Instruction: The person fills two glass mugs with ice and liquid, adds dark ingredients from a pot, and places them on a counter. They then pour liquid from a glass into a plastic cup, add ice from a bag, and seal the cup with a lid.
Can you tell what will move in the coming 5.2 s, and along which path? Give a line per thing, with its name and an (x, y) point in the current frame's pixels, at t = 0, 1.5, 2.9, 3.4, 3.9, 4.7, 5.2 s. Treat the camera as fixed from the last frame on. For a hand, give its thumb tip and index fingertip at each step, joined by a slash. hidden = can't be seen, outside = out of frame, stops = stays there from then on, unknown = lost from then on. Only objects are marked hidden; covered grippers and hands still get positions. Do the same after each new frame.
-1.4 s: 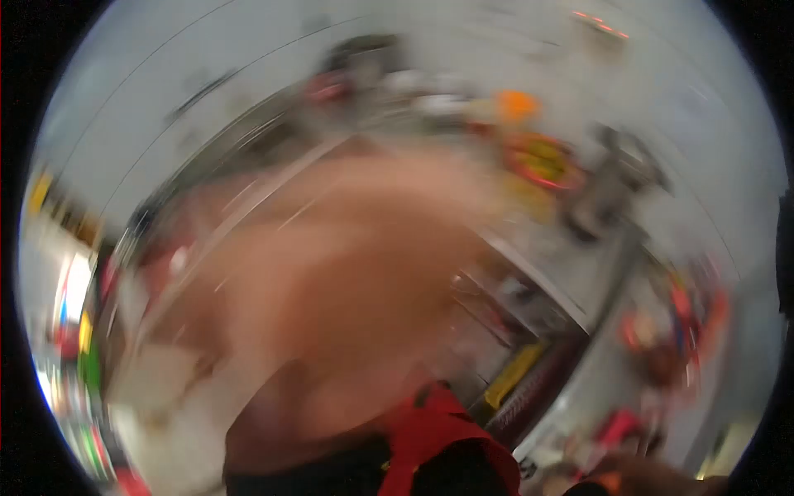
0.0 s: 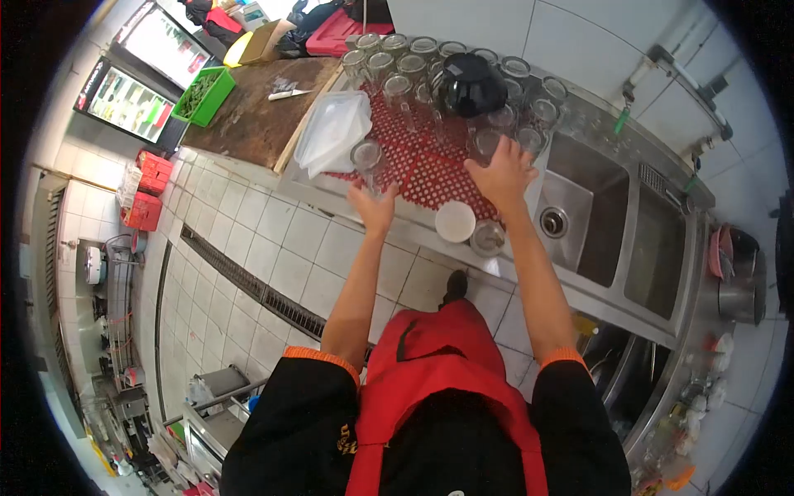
clear glass mug: (368, 164) (351, 133) (213, 269) (232, 441) (302, 489) (294, 465) (261, 494)
clear glass mug: (488, 145) (372, 104) (220, 226) (225, 412) (289, 471) (278, 448) (245, 477)
metal ice scoop: hidden hidden hidden (211, 480) (211, 480) (194, 471) (235, 453)
sliding steel ice bin lid: hidden hidden hidden (181, 474) (202, 471) (213, 473) (213, 473)
left hand: (392, 181)/(360, 174) (319, 116)/(358, 112) (192, 285)/(207, 283) (226, 441)/(229, 429) (295, 475)/(296, 477) (285, 455)/(287, 460) (255, 491)/(254, 492)
right hand: (474, 158)/(505, 134) (357, 142)/(417, 105) (233, 242)/(248, 200) (240, 400)/(234, 384) (214, 466)/(221, 459) (190, 465)/(191, 466) (229, 451)/(235, 455)

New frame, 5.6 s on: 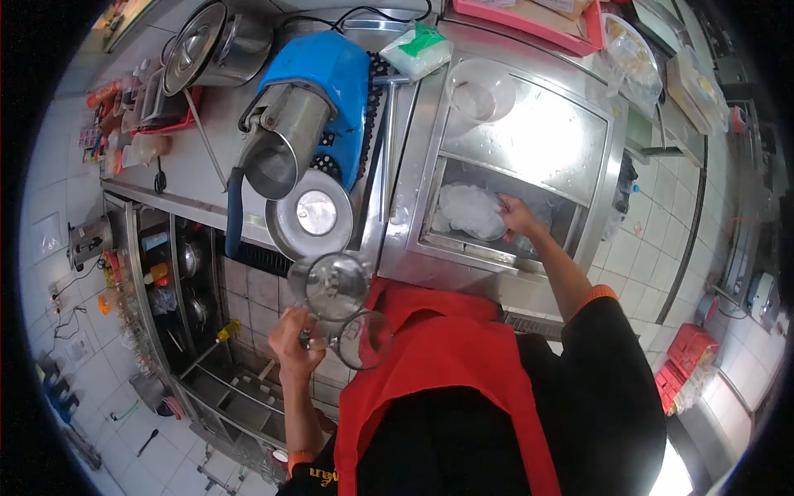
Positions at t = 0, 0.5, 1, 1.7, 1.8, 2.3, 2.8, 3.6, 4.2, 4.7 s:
clear glass mug: (330, 285) (460, 222) (500, 221) (505, 224) (506, 228) (395, 221) (316, 242) (404, 177) (469, 170) (310, 211)
clear glass mug: (363, 340) (458, 284) (485, 279) (476, 290) (478, 293) (390, 309) (350, 320) (421, 248) (471, 245) (361, 292)
metal ice scoop: (471, 211) (567, 244) (597, 253) (609, 275) (615, 285) (539, 240) (466, 213) (547, 243) (605, 313) (464, 208)
left hand: (310, 322)/(307, 312) (423, 248)/(435, 226) (465, 230)/(478, 219) (468, 234)/(466, 230) (469, 237)/(468, 232) (355, 256)/(348, 243) (299, 285)/(290, 285) (374, 215)/(369, 212) (431, 200)/(427, 199) (298, 262)/(289, 265)
right hand: (500, 207)/(494, 191) (602, 235)/(591, 215) (640, 241)/(627, 229) (654, 256)/(638, 232) (660, 241)/(649, 221) (563, 233)/(563, 228) (481, 200)/(475, 189) (585, 215)/(568, 209) (655, 286)/(634, 269) (478, 196)/(473, 189)

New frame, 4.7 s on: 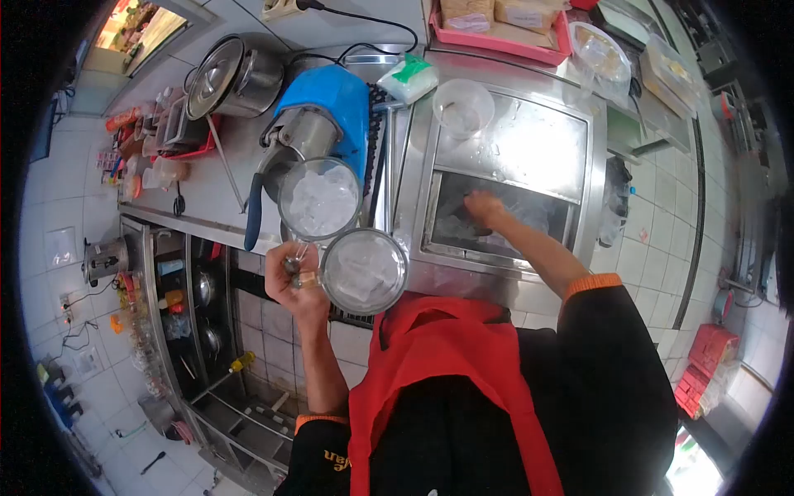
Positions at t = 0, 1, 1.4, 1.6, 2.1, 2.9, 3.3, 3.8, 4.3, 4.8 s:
clear glass mug: (320, 200) (416, 188) (441, 182) (429, 183) (221, 267) (139, 227) (166, 181) (177, 178) (177, 176) (168, 170)
clear glass mug: (363, 272) (433, 248) (449, 254) (435, 262) (258, 350) (155, 251) (178, 193) (184, 180) (181, 172) (175, 163)
metal ice scoop: (463, 218) (529, 248) (547, 253) (564, 276) (504, 228) (241, 270) hidden hidden hidden hidden
left hand: (308, 243)/(300, 246) (395, 213)/(390, 209) (414, 209)/(409, 206) (406, 209)/(397, 208) (259, 287)/(248, 284) (159, 235)/(158, 237) (184, 194)/(183, 196) (197, 191)/(195, 192) (198, 186)/(199, 192) (192, 175)/(191, 183)
right hand: (476, 208)/(471, 203) (569, 203)/(573, 208) (587, 205)/(587, 207) (625, 225)/(611, 221) (527, 219)/(532, 209) (195, 207)/(205, 192) (181, 149)/(193, 151) (167, 131)/(178, 130) (162, 92)/(171, 96) (153, 85)/(160, 89)

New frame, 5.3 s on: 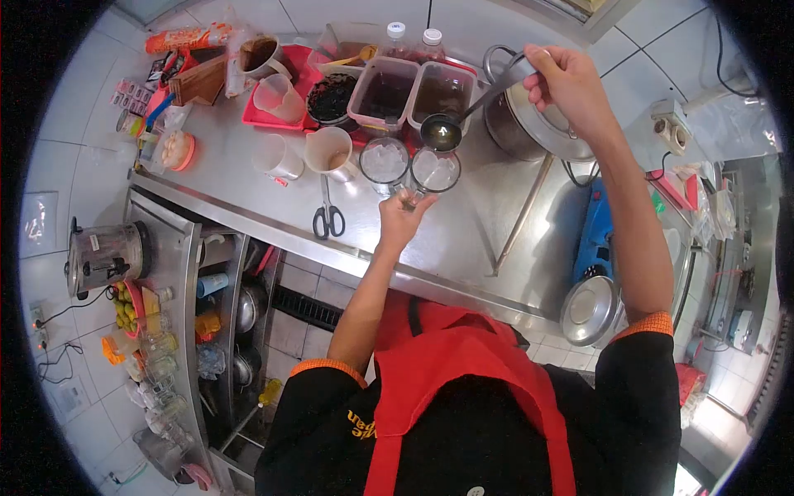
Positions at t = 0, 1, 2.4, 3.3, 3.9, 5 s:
clear glass mug: (385, 164) (401, 176) (409, 155) (409, 155) (409, 155) (392, 173)
clear glass mug: (435, 170) (451, 194) stops
small metal ladle: (443, 130) (450, 124) (442, 109) stops
steel pot lid: (552, 118) (552, 118) (552, 118) (559, 101) (584, 94) (555, 208)
large long-handled metal ladle: (524, 213) (524, 213) (524, 213) (524, 213) (524, 213) (532, 191)
left hand: (434, 194)/(415, 204) (439, 226)/(426, 222) (301, 85)/(299, 81) (412, 182)/(412, 176) (391, 125)/(381, 121) (428, 215)/(417, 210)
right hand: (527, 44)/(522, 65) (514, 224)/(522, 210) (470, 97)/(483, 97) (565, 113)/(583, 115) (607, 92)/(606, 94) (524, 211)/(538, 205)

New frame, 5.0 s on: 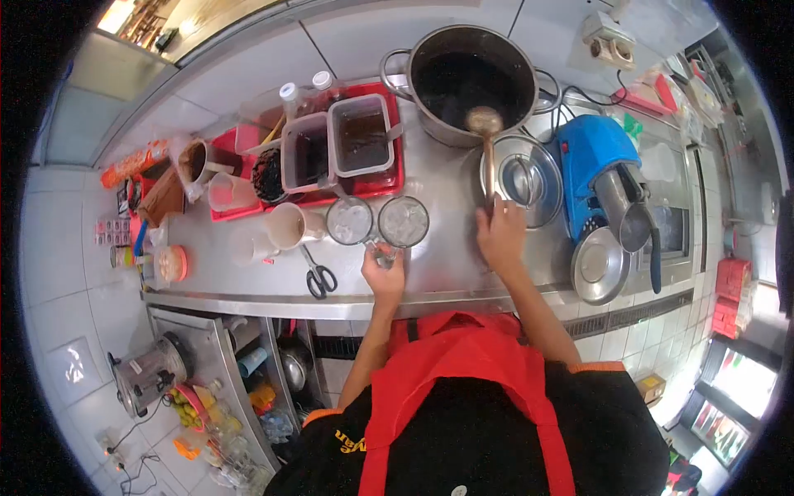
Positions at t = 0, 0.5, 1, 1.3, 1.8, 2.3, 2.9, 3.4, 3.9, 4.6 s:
clear glass mug: (350, 222) (388, 230) (455, 183) (473, 162) (476, 160) (455, 158) (420, 182) (417, 174) (417, 176) (381, 233)
clear glass mug: (403, 222) (439, 251) (498, 224) (505, 209) (511, 208) (502, 198) (479, 189) (475, 181) (475, 183) (433, 243)
long metal spoon: (341, 196) (393, 204) (480, 150) (501, 136) (505, 114) (466, 121) (402, 145) (399, 136) (394, 142) (365, 197)
large long-handled metal ladle: (489, 180) (517, 96) (539, 63) (566, 40) (584, 127) (558, 140) (521, 105) (557, 65) (562, 172) (497, 197)
left hand: (399, 245)/(387, 245) (418, 270)/(405, 279) (467, 235)/(455, 239) (474, 219)/(462, 217) (477, 214)/(463, 214) (469, 217)/(459, 219) (464, 212)/(457, 223) (461, 202)/(455, 214) (461, 201)/(453, 213) (420, 259)/(417, 270)
right hand: (489, 203)/(501, 190) (551, 120)/(542, 102) (531, 63)/(537, 71) (572, 46)/(583, 50) (603, 131)/(599, 121) (597, 205)/(591, 168) (531, 95)/(536, 95) (555, 62)/(560, 68) (598, 189)/(587, 177) (482, 213)/(489, 191)

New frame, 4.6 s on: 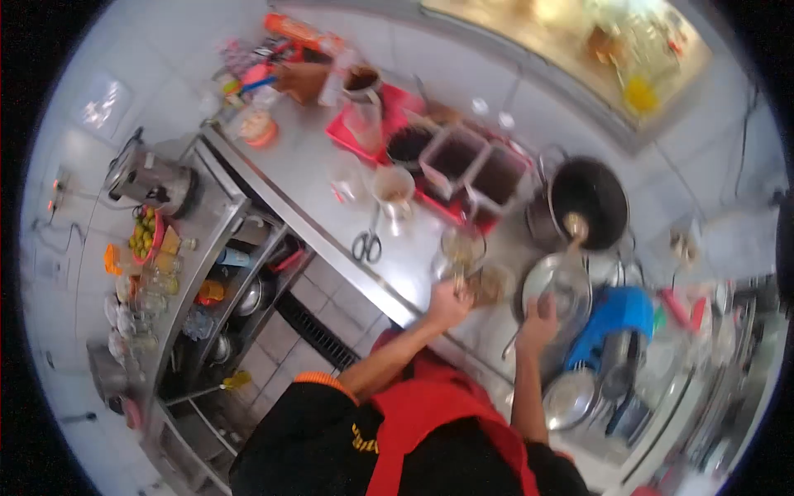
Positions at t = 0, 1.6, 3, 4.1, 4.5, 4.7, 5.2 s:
clear glass mug: (460, 249) (421, 234) stops
clear glass mug: (489, 285) (444, 273) stops
long metal spoon: (471, 217) (440, 215) stops
large long-handled metal ladle: (546, 291) (480, 288) stops
brown-stained plastic pitcher: (362, 87) hidden (419, 217) (424, 222) (446, 246) (456, 261) (450, 262)
plastic measuring cup with beige residue: (393, 190) (393, 190) (393, 190) (393, 190) (393, 192) (395, 189) (360, 210)

